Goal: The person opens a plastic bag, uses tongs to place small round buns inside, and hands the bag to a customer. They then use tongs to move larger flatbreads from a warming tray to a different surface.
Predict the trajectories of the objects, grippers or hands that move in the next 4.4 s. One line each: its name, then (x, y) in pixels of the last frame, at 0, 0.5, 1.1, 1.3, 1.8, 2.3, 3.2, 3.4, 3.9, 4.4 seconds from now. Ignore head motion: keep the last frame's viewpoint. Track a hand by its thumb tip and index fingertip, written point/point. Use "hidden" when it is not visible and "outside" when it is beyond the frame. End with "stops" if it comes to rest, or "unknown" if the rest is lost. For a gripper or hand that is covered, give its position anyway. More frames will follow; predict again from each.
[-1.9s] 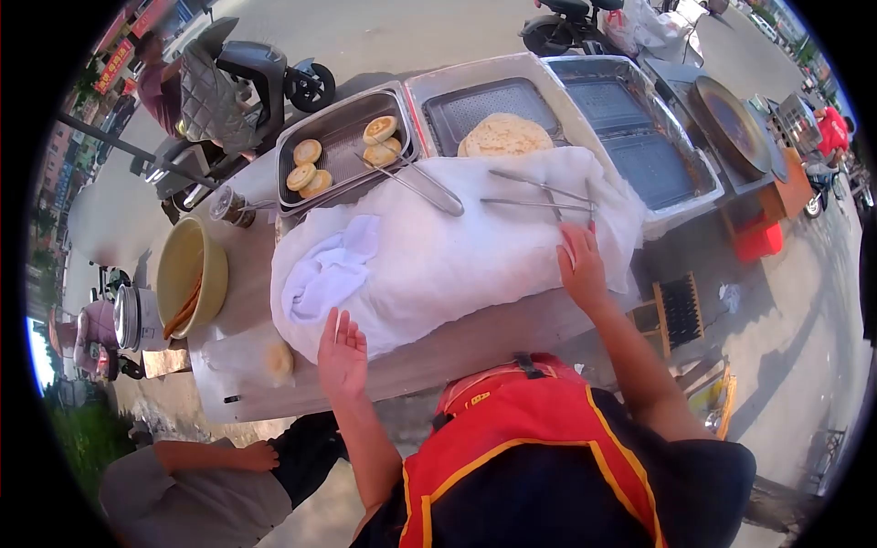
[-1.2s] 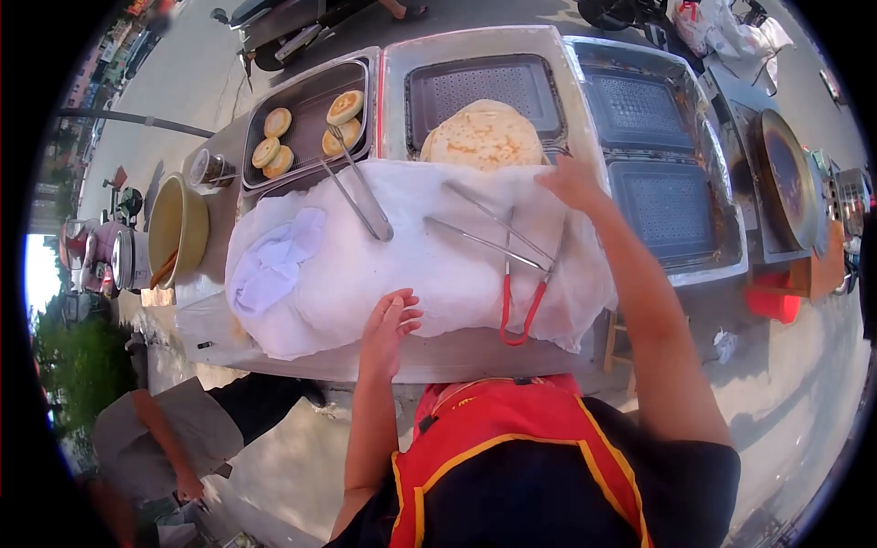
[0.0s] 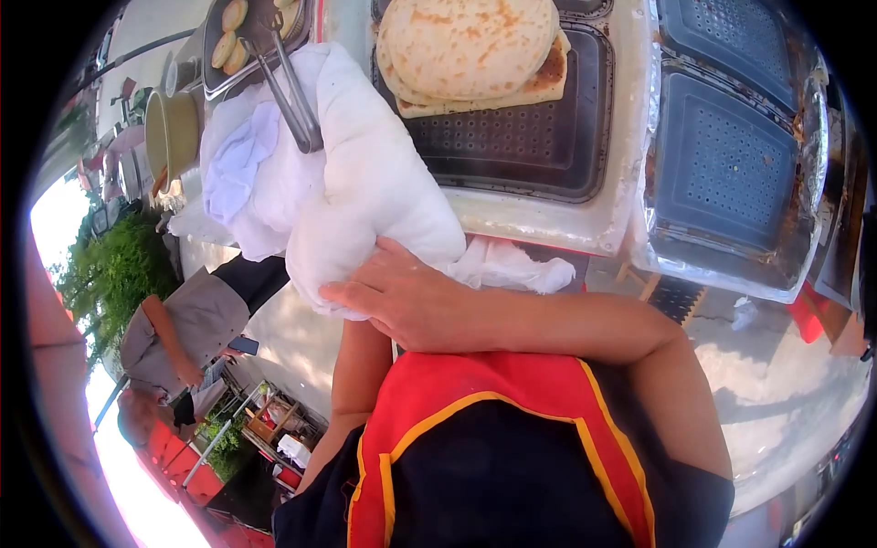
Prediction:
white cloth cover: (343, 185) (391, 173) (332, 178) stops
red-handled tongs: (470, 236) (470, 236) (491, 233) (504, 223) hidden hidden (483, 262) stops
long steel tongs: (461, 162) (451, 135) (389, 166) (376, 172) (360, 190) stops
left hand: (347, 229)/(351, 215) (453, 121)/(436, 84) (387, 183)/(400, 141) (389, 196)/(385, 156) (349, 338)/(332, 322) (377, 436)/(363, 430) (382, 449)/(374, 446) (380, 437)/(370, 431) (396, 401)/(388, 390) (413, 372)/(412, 365)
right hand: (378, 311)/(331, 292) (587, 129)/(592, 93) (499, 254)/(517, 259) (523, 251)/(538, 235) (392, 306)/(396, 263) (339, 442)/(333, 435) (327, 434)/(322, 429) (334, 412)/(330, 405) (364, 352)/(351, 323) (385, 129)/(437, 65)

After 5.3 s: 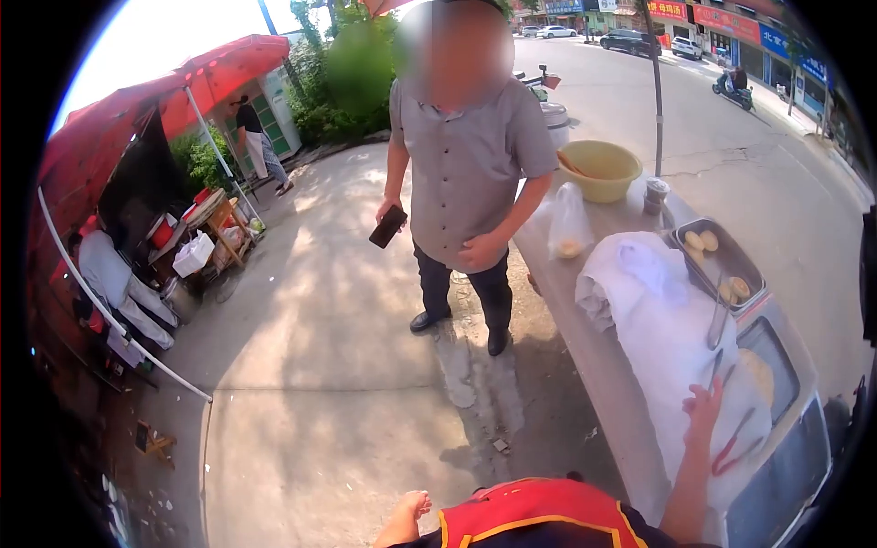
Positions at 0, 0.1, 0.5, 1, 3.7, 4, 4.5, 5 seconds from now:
left hand: (428, 493)/(429, 495) (428, 491)/(430, 493) (440, 483)/(436, 483) (444, 481)/(443, 483) (459, 471)/(458, 470) (455, 467)/(454, 467) (460, 470)/(460, 469) (450, 487)/(453, 492)
right hand: (700, 389)/(715, 377) (700, 389)/(715, 376) (708, 385)/(721, 373) (720, 395)/(729, 394) (706, 410)/(732, 401) (704, 406)/(732, 395) (703, 404)/(727, 390) (698, 402)/(708, 392)

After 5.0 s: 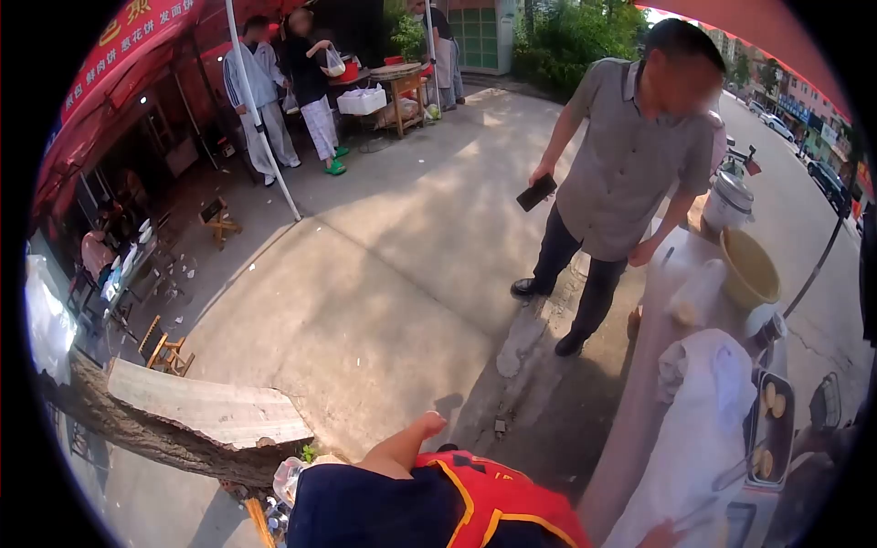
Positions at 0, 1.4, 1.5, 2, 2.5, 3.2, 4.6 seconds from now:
left hand: (444, 423)/(441, 429) (448, 420)/(446, 427) (447, 420)/(446, 427) (449, 420)/(447, 426) (453, 418)/(454, 420) stops

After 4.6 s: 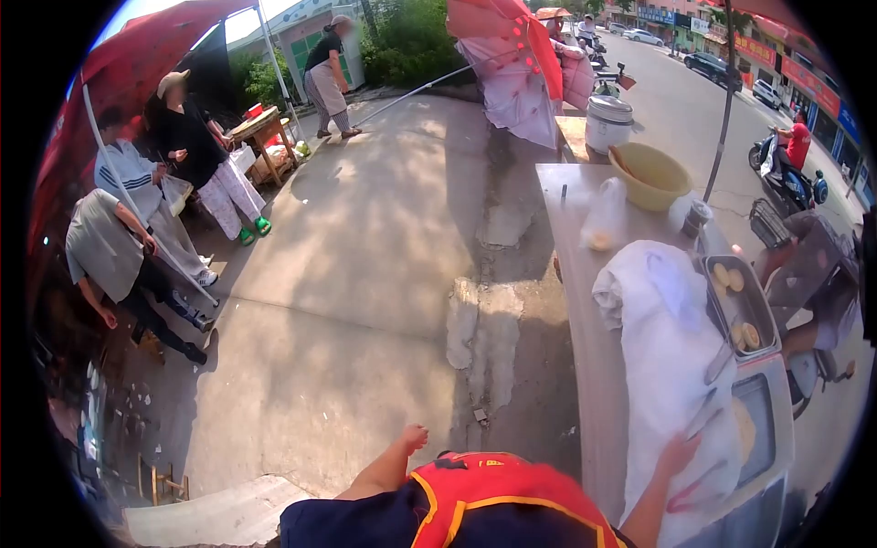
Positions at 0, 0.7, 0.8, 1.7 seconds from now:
left hand: (430, 433)/(429, 433) (428, 425)/(430, 426) (432, 426)/(433, 427) (413, 420)/(414, 422)
right hand: (682, 435)/(700, 433) (682, 433)/(702, 437) (684, 433)/(700, 438) (658, 335)/(677, 316)

